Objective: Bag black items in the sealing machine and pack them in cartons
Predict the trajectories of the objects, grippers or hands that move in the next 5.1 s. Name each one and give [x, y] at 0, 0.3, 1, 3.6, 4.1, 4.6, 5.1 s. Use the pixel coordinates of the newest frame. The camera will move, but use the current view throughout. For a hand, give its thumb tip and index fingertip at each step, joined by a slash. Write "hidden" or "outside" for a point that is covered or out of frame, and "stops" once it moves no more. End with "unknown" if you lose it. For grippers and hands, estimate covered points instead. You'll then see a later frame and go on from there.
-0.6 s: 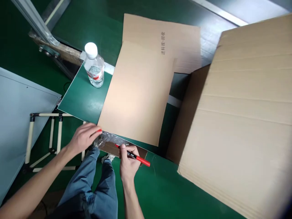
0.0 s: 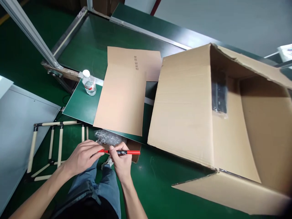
red marker pen: [124, 152] [121, 157] [96, 110] hidden hidden hidden hidden
small red marker cap: [102, 151] [104, 160] hidden hidden hidden hidden hidden
left hand: [102, 151]/[104, 153] [105, 160]/[104, 166] [95, 114]/[96, 119] unknown
right hand: [111, 144]/[113, 152] [107, 152]/[112, 157] [125, 130]/[127, 123] unknown

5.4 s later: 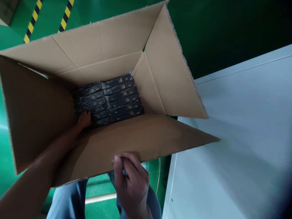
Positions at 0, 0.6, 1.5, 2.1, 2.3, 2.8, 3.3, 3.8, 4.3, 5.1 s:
open carton of black parts: [107, 102] [103, 110] outside stops
long black plastic panel: hidden [99, 116] hidden hidden hidden hidden outside hidden hidden hidden
clear plastic sleeve bag: hidden [99, 116] hidden hidden hidden hidden outside hidden hidden hidden

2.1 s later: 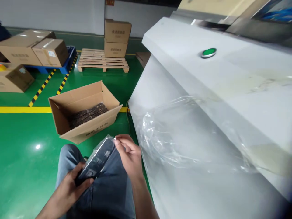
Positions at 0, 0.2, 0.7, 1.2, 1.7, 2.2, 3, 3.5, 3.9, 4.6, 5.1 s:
long black plastic panel: [96, 162] [95, 159] [96, 157] [84, 149] [93, 170] [102, 167] [92, 167] [94, 169] [93, 169] [90, 175] [88, 168]
clear plastic sleeve bag: [97, 160] [95, 157] [97, 155] [84, 147] [93, 170] [102, 167] [92, 169] [94, 171] [93, 171] [90, 178] [87, 172]
left hand: [93, 175]/[91, 169] [92, 173]/[89, 167] [91, 168]/[89, 162] [84, 161]/[83, 160] [93, 180]/[98, 179] [96, 174]/[103, 172] [83, 161]/[102, 174] [82, 169]/[100, 178] [81, 169]/[98, 177] [82, 168]/[98, 187] [80, 161]/[90, 190]
right hand: [117, 140]/[115, 141] [121, 138]/[118, 141] [114, 141]/[111, 141] [127, 143]/[125, 139] [100, 160]/[94, 150] [120, 140]/[103, 141] [105, 144]/[104, 137] [109, 143]/[112, 135] [112, 140]/[113, 137] [118, 131]/[116, 132] [89, 162]/[94, 156]

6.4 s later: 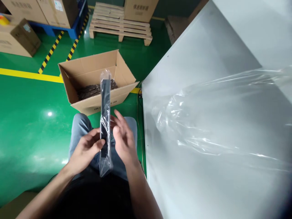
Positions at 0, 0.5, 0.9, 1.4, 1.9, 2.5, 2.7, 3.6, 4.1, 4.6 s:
long black plastic panel: [105, 119] [59, 140] [65, 144] [66, 153] [71, 169] [95, 166] [94, 165] [95, 165] [92, 164] [91, 162]
clear plastic sleeve bag: [105, 122] [54, 142] [63, 145] [66, 156] [76, 171] [97, 166] [96, 166] [96, 165] [94, 165] [92, 163]
left hand: [104, 138]/[107, 131] [93, 141]/[88, 124] [96, 145]/[93, 129] [95, 151]/[94, 138] [86, 163]/[99, 151] [102, 157]/[110, 156] [102, 157]/[107, 158] [103, 150]/[108, 154] [103, 149]/[111, 152] [103, 142]/[111, 145]
right hand: [112, 127]/[113, 112] [117, 140]/[119, 137] [121, 142]/[125, 143] [139, 141]/[137, 144] [143, 137]/[141, 136] [123, 133]/[121, 140] [124, 130]/[122, 139] [120, 129]/[121, 136] [120, 126]/[122, 133] [122, 125]/[125, 133]

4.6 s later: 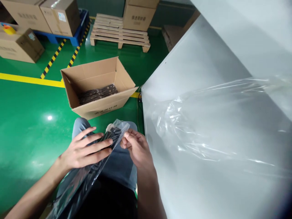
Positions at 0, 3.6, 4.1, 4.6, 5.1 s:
long black plastic panel: [91, 167] outside outside outside hidden
right hand: [122, 130]/[125, 138] outside outside unknown

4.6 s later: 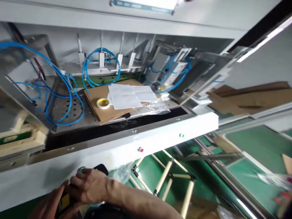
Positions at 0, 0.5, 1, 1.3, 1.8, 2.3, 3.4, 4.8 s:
long black plastic panel: [89, 179] [110, 146] [115, 144] [116, 144] [113, 144] [113, 144] [113, 144] [112, 146]
right hand: [66, 204]/[65, 188] [124, 159]/[120, 155] [124, 160]/[119, 155] [124, 158]/[119, 154] [124, 157]/[119, 153] [125, 157]/[123, 152] [132, 139]/[130, 133] [116, 144]/[115, 142]

